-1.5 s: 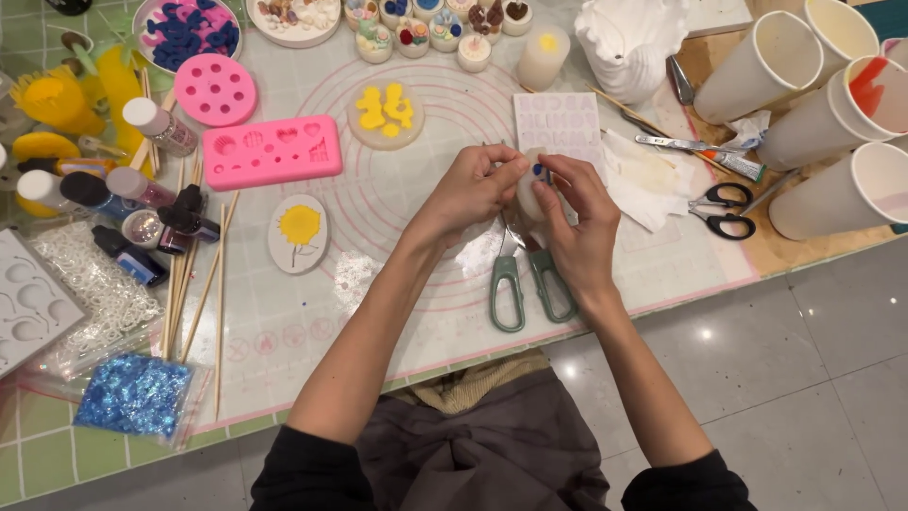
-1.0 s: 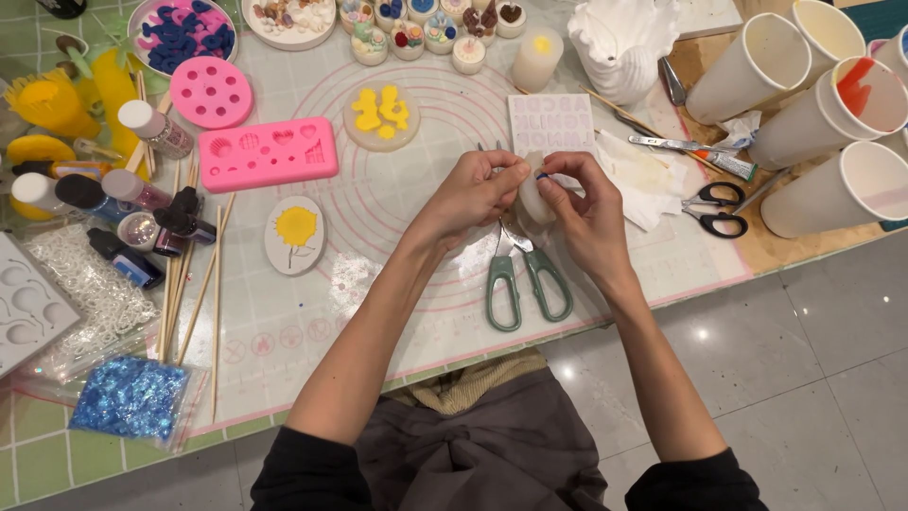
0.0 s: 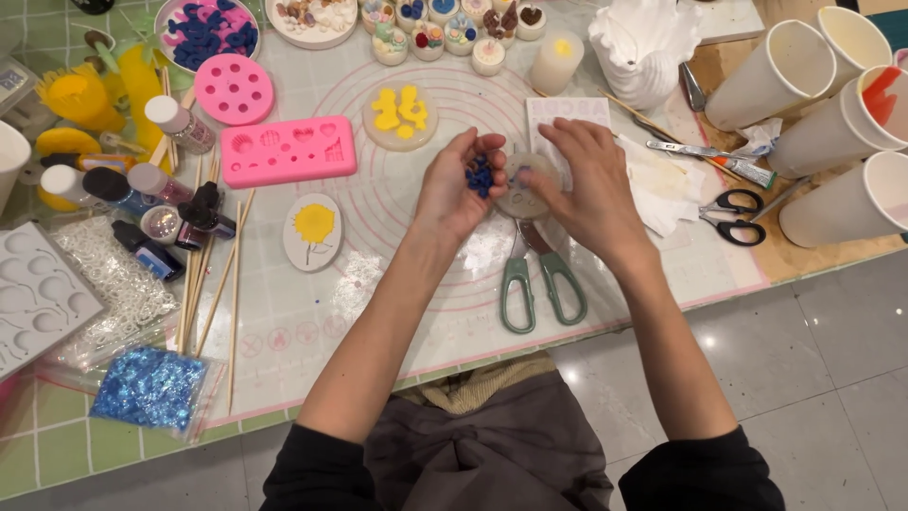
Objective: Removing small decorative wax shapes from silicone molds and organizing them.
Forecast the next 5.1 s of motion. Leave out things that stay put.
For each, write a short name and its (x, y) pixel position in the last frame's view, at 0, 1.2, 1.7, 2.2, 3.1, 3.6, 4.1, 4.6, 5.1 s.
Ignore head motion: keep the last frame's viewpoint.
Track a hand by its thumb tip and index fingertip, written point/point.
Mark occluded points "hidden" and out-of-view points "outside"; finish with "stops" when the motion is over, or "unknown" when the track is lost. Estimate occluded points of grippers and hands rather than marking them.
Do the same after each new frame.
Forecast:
round translucent silicone mold: (525, 186) (566, 88) (564, 95) (560, 80) (522, 122) (532, 109) (530, 117) stops
ragged blue wax scrap: hidden (572, 87) (568, 89) (566, 74) (535, 111) (540, 105) (539, 113) (535, 118) (531, 116)
left hand: (471, 130)/(498, 142) outside unknown
right hand: (527, 177)/(537, 135) (565, 112)/(558, 68) (559, 113)/(555, 78) (560, 107)/(563, 55) (561, 95)/(518, 93) (564, 96)/(527, 88) (565, 101)/(529, 91) (558, 106)/(525, 103) (558, 104)/(522, 101)

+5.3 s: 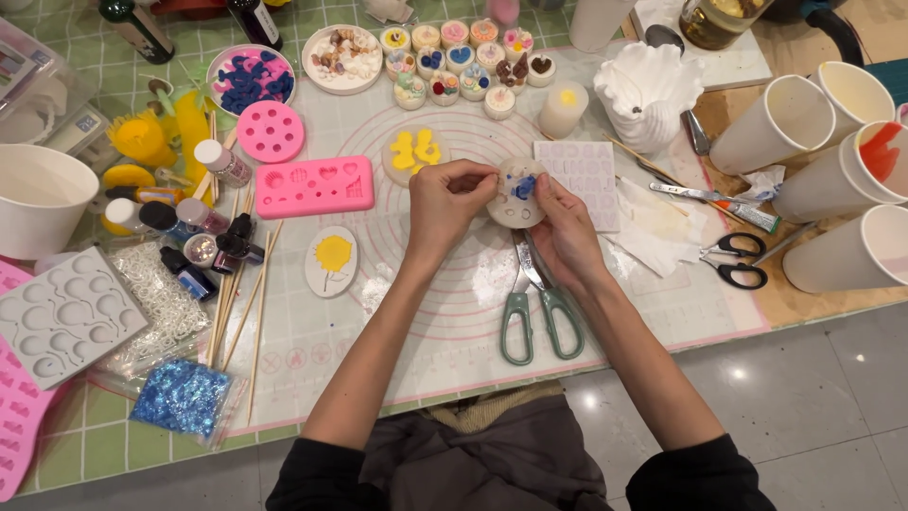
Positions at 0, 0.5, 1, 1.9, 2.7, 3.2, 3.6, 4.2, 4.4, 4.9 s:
round translucent silicone mold: (516, 193) (520, 197) (521, 199) (522, 197) (526, 197) (575, 190) (688, 218) (696, 234) (698, 239) (744, 261)
ragged blue wax scrap: (524, 187) (524, 189) (519, 192) (526, 190) (524, 183) (575, 169) hidden hidden hidden hidden
small blue oval wax shape: hidden hidden hidden hidden hidden hidden hidden hidden (700, 240) (725, 253)
left hand: (492, 177)/(495, 171) (503, 192)/(502, 182) (501, 200)/(495, 186) (500, 188)/(489, 184) (516, 200)/(519, 176) (579, 177)/(575, 153) (687, 201)/(694, 189) outside outside (768, 235)/(787, 230)
right hand: (548, 175)/(513, 171) (547, 177)/(516, 177) (542, 178)/(514, 181) (548, 178)/(520, 178) (550, 181)/(529, 176) (604, 186)/(583, 175) (705, 229)/(693, 211) (716, 266)/(711, 254) (712, 275)/(706, 263) (738, 275)/(736, 260)

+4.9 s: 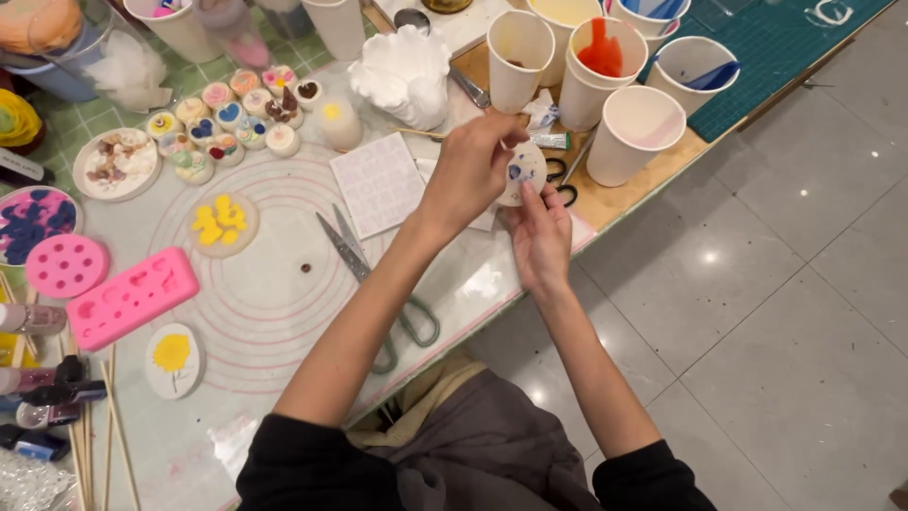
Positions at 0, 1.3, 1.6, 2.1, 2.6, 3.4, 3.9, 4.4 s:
round translucent silicone mold: (521, 173) (514, 176) (513, 177) (504, 181) (500, 182) (491, 180) (487, 174) (497, 171)
small blue oval wax shape: (514, 172) hidden hidden hidden (491, 174) (448, 160) (376, 213) (306, 265)
left hand: (514, 145)/(523, 134) (502, 180)/(505, 166) (498, 177)/(503, 165) (490, 174)/(495, 161) (485, 175)/(491, 163) (441, 168)/(444, 151) (323, 252)/(318, 240) (488, 192)/(493, 170)
right hand: (531, 186)/(527, 173) (521, 191)/(521, 177) (520, 191)/(518, 177) (515, 191)/(512, 177) (512, 192)/(511, 179) (511, 187)/(508, 175) (511, 184)/(503, 171) (511, 190)/(501, 178)

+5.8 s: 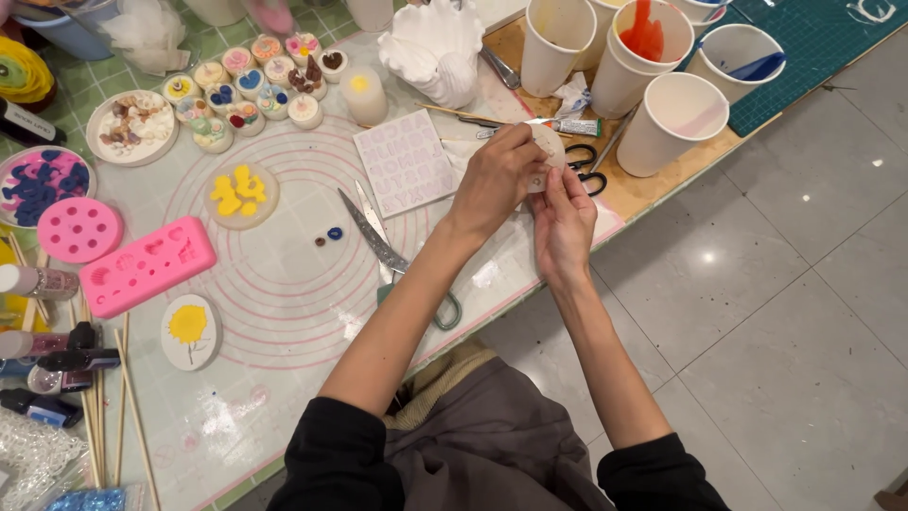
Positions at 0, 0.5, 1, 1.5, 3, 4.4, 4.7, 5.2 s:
round translucent silicone mold: (546, 153) (564, 152) (833, 66) (811, 46) (781, 67) (774, 64) (772, 61) (779, 47)
left hand: (540, 168)/(541, 157) (561, 146)/(559, 140) (762, 30)/(776, 19) (815, 17)/outside (762, 83)/(772, 35) (756, 69)/(773, 39) (766, 62)/(779, 32) (763, 55)/(774, 35)
right hand: (558, 172)/(547, 155) (577, 170)/(569, 155) (872, 89)/(868, 67) (849, 54)/(849, 31) (801, 59)/(808, 43) (782, 79)/(839, 35) (790, 73)/(795, 62) (770, 70)/(782, 57)

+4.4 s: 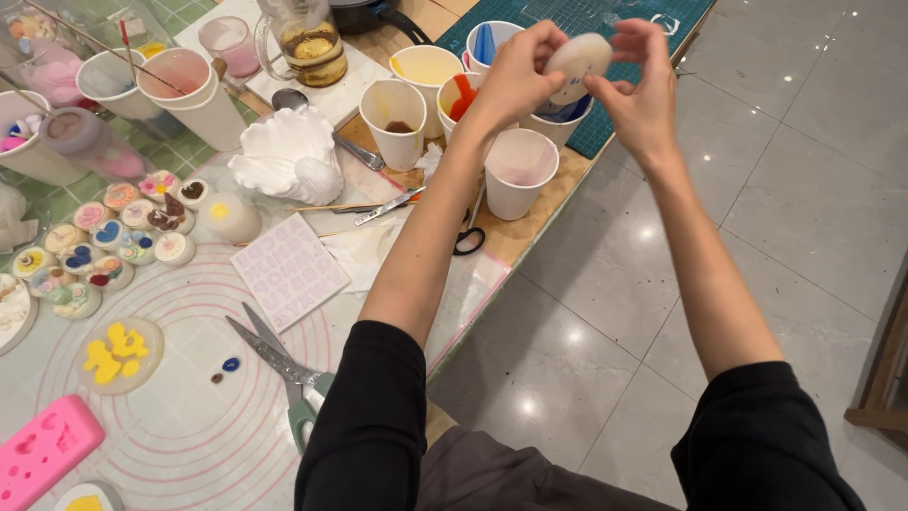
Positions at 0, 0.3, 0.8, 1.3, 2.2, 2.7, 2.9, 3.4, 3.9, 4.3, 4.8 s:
round translucent silicone mold: (575, 68) (570, 67) (568, 56) (565, 58) (564, 52) (560, 48) (557, 46) (556, 50) (551, 55) (561, 42) (560, 53)
left hand: (562, 76)/(565, 49) (566, 69)/(566, 44) (559, 65)/(561, 47) (560, 63)/(556, 42) (563, 60)/(546, 45) (557, 63)/(551, 37) (550, 66)/(547, 34) (550, 70)/(551, 41) (546, 64)/(543, 47) (564, 45)/(559, 34) (562, 53)/(561, 40)
right hand: (582, 80)/(607, 36) (586, 73)/(587, 64) (569, 76)/(575, 63) (578, 67)/(578, 67) (572, 72)/(577, 59) (575, 73)/(578, 60) (570, 74)/(576, 55) (566, 74)/(569, 61) (568, 73)/(572, 65) (569, 66)/(581, 43) (577, 62)/(578, 49)

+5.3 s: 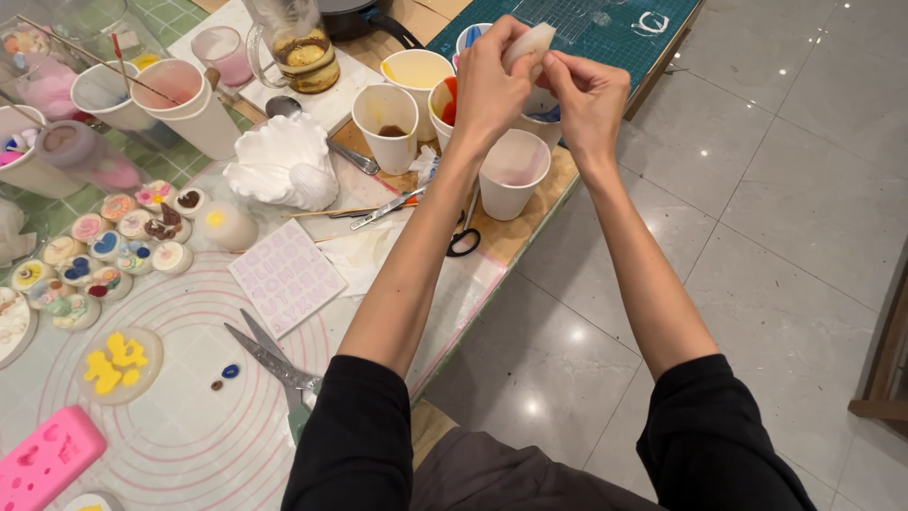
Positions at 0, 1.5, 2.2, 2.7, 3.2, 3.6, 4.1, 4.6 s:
round translucent silicone mold: (529, 50) (521, 47) (522, 48) (505, 38) (513, 44) (517, 43) stops
left hand: (532, 52)/(530, 40) (510, 37)/(507, 35) (512, 42)/(507, 41) (494, 34)/(487, 33) (502, 39)/(494, 38) (506, 37)/(498, 37) (496, 40)/(498, 36) (500, 30)/(516, 34)
right hand: (551, 55)/(546, 47) (537, 64)/(540, 48) (539, 62)/(545, 57) (551, 86)/(542, 83) (521, 74)/(524, 64) (529, 66)/(533, 66) (543, 64)/(545, 49) (531, 52)/(534, 34)

